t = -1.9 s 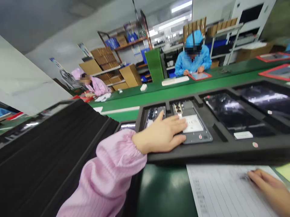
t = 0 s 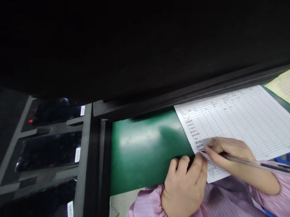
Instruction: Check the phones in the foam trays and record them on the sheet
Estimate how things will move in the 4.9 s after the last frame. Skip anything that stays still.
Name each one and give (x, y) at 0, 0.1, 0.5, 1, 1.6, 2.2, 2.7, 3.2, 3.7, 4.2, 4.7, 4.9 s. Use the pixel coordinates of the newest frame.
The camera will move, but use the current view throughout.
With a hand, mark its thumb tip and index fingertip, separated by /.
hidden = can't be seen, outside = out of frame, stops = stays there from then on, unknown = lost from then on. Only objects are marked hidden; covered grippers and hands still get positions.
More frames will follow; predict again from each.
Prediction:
clear ballpoint pen: (247, 162) (246, 161) (245, 159) (243, 159) (241, 158) (243, 158) (244, 159) (244, 159) (245, 160) (249, 161) stops
right hand: (205, 144)/(223, 161) (205, 144)/(222, 161) (206, 143)/(221, 159) (206, 142)/(221, 158) (207, 142)/(223, 158) (208, 141)/(222, 158) (207, 141)/(222, 157) (208, 142)/(224, 158) stops

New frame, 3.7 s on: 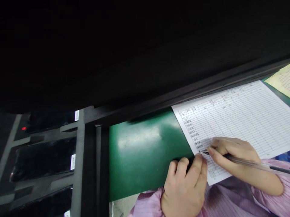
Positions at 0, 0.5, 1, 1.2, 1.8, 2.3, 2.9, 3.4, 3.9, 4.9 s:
clear ballpoint pen: (246, 163) (250, 164) (252, 164) (252, 164) (252, 163) (252, 163) (252, 163) (253, 164) (253, 164) (256, 163)
right hand: (209, 144)/(226, 161) (209, 143)/(226, 161) (211, 143)/(227, 160) (210, 144)/(227, 161) (211, 144)/(227, 161) (210, 144)/(228, 159) (210, 144)/(229, 159) (210, 144)/(227, 158) (210, 143)/(227, 158) (213, 142)/(231, 159)

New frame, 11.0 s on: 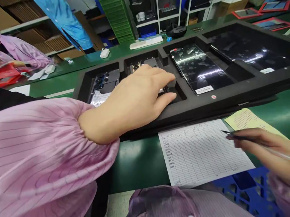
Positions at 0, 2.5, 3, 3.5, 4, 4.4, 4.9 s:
clear ballpoint pen: (258, 143) (225, 140) (249, 144) hidden (239, 48) outside hidden
black phone with barcode label: (249, 51) (249, 51) (249, 51) (249, 51) (239, 52) (262, 38) outside
right hand: (229, 139)/(225, 137) (195, 134)/(204, 143) (228, 138)/(240, 151) unknown

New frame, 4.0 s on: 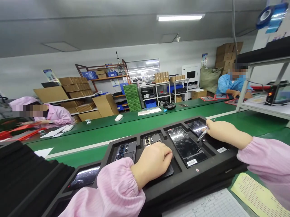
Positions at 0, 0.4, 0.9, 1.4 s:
clear ballpoint pen: (203, 134) (217, 121) (249, 124) (259, 137)
black phone with barcode label: (206, 133) (210, 133) (213, 128) (215, 140)
right hand: (205, 129)/(208, 129) (207, 123)/(210, 119) (217, 114)/(223, 114) (215, 126)/(223, 123)

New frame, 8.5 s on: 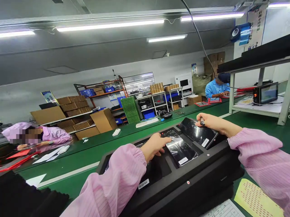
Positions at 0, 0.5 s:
right hand: (193, 125)/(198, 120) (198, 123)/(200, 120)

